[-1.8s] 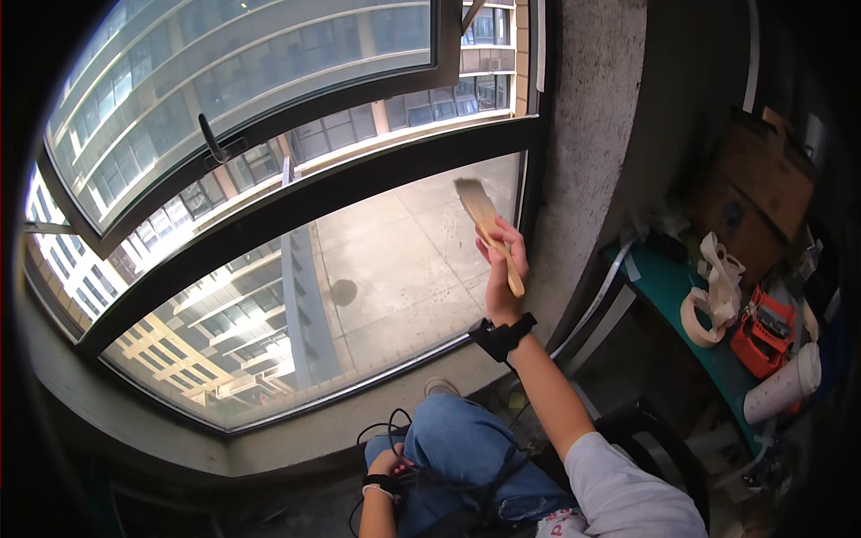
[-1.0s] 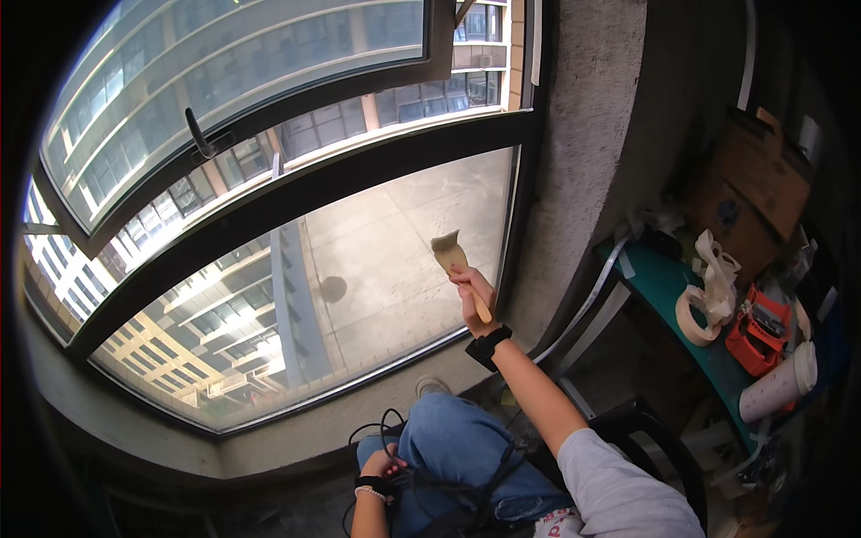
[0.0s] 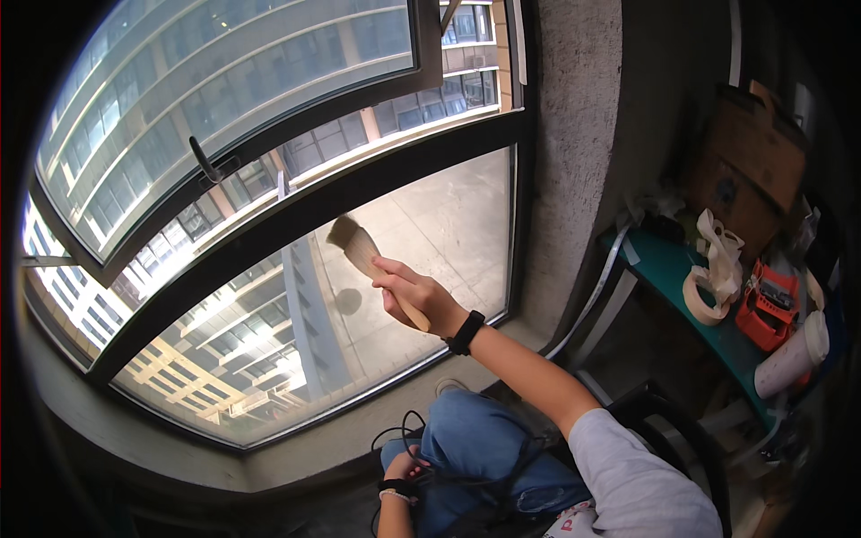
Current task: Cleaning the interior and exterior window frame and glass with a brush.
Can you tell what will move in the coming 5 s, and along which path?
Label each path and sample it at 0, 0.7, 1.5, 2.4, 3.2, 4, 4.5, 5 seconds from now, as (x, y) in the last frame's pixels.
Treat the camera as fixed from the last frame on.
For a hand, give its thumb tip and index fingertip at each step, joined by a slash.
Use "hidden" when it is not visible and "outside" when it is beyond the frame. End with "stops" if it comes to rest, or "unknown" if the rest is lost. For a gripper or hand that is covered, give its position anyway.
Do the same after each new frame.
flat wooden-handled brush: (374, 266) (510, 193) (525, 238) (531, 246) (516, 235) (504, 215) (486, 224) (483, 268)
right hand: (390, 292)/(384, 283) (510, 209)/(507, 202) (533, 243)/(526, 242) (563, 236)/(545, 248) (529, 234)/(522, 238) (523, 218)/(514, 221) (495, 225)/(493, 228) (486, 268)/(488, 273)

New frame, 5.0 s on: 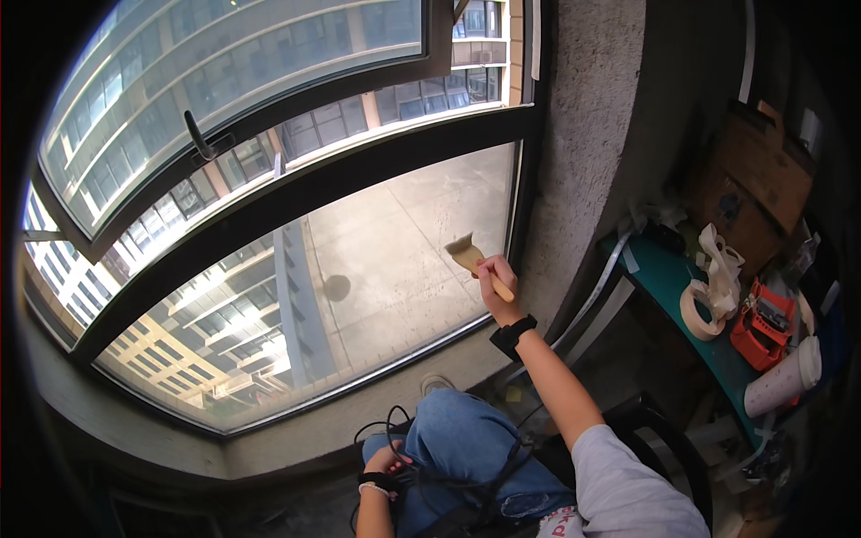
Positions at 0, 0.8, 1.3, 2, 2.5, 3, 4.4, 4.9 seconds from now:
flat wooden-handled brush: (479, 266) (467, 219) (460, 274) (452, 274) (422, 254) (432, 307) (372, 310) (380, 260)
left hand: (397, 440)/(409, 461) (399, 442)/(406, 455) (401, 445)/(410, 451) (411, 460)/(410, 447) (404, 448)/(405, 447) stops
right hand: (483, 266)/(483, 271) (484, 236)/(474, 233) (470, 285)/(463, 283) (472, 271)/(463, 272) (424, 266)/(439, 261) (434, 311)/(442, 311) (372, 304)/(379, 311) (367, 298)/(379, 278)

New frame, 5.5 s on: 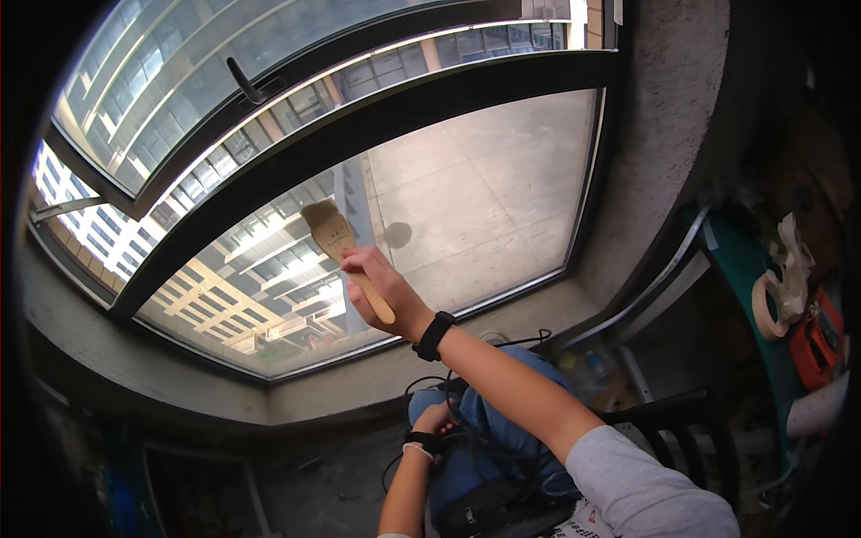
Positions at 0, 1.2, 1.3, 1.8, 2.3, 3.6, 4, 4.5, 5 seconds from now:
flat wooden-handled brush: (346, 256) (411, 308) (412, 313) (408, 319) (381, 325) (375, 283) (373, 328) (378, 331) (387, 319)
right hand: (357, 281)/(356, 264) (398, 343)/(399, 330) (397, 346)/(398, 335) (391, 329)/(398, 333) (375, 321)/(390, 328) (364, 322)/(373, 319) (363, 357)/(375, 349) (381, 336)/(385, 333) (383, 323)/(388, 324)

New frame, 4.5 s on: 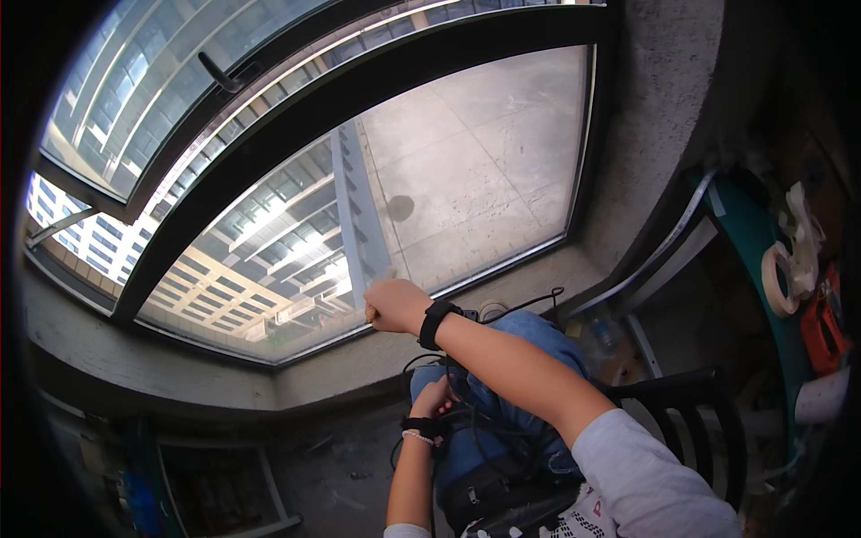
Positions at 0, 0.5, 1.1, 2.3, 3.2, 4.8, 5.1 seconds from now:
flat wooden-handled brush: (371, 309) (379, 296) (373, 295) (365, 280) (311, 338) (330, 320) (238, 286)
left hand: (448, 372)/(457, 399) (448, 373)/(457, 400) (448, 372)/(456, 400) (446, 373)/(457, 399) (297, 336)/(316, 308) (330, 334)/(323, 346) (249, 307)/(243, 307)
right hand: (374, 314)/(378, 311) (376, 301)/(380, 301) (370, 313)/(374, 311) (357, 302)/(364, 302) (317, 365)/(305, 318) (391, 357)/(393, 349) (372, 362)/(372, 357)

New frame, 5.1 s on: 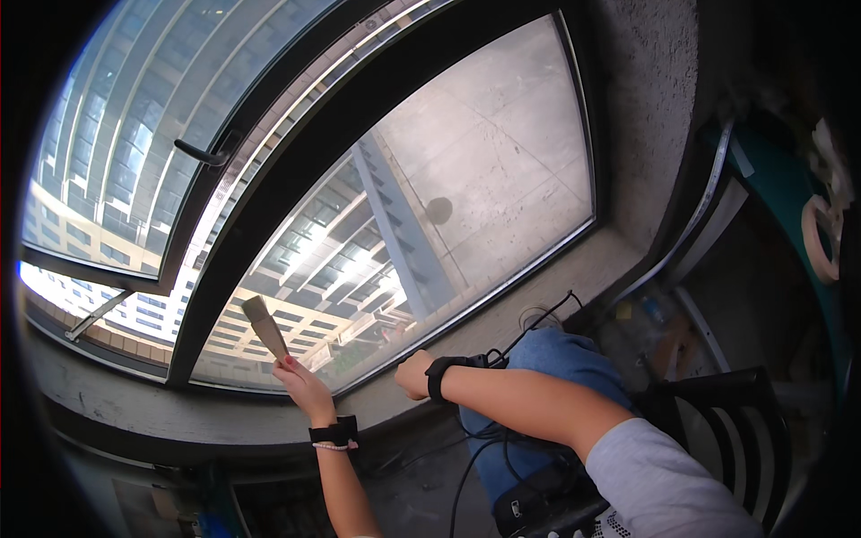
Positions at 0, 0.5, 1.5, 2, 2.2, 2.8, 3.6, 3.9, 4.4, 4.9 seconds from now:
flat wooden-handled brush: (274, 343) (354, 352) (361, 330) (345, 356) (367, 353) (377, 348) (347, 373) (327, 318) (420, 191) (331, 286)
left hand: (287, 361)/(284, 360) (361, 362)/(354, 372) (370, 342)/(361, 348) (347, 362)/(361, 370) (366, 362)/(382, 374) (372, 355)/(390, 364) (360, 377)/(369, 363) (428, 370)/(454, 368) (497, 381)/(507, 389) (489, 382)/(497, 390)

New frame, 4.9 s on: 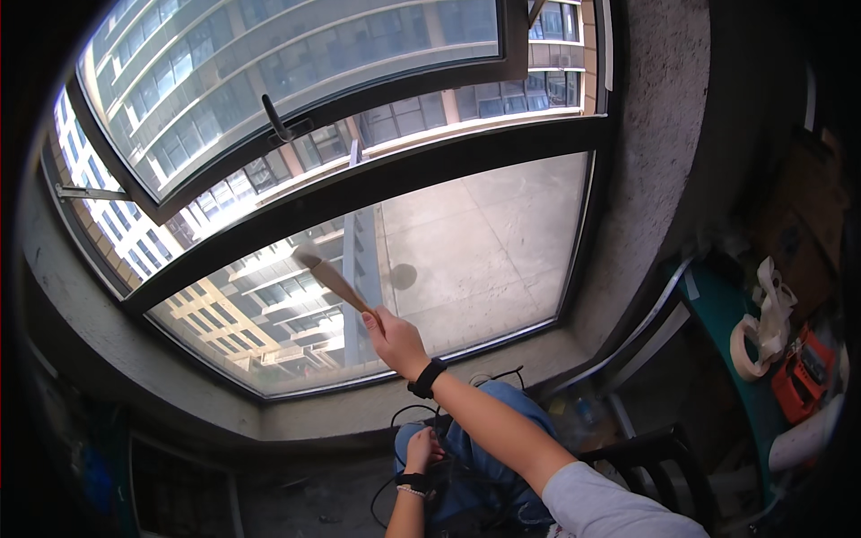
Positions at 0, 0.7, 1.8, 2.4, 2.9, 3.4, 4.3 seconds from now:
flat wooden-handled brush: (342, 288) (347, 283) (266, 257) (263, 244) (246, 255) (348, 298) (370, 339)
right hand: (369, 317)/(375, 324) (377, 313)/(380, 318) (297, 283)/(308, 282) (292, 280)/(303, 280) (279, 289)/(290, 288) (368, 320)/(368, 345) (378, 353)/(382, 373)

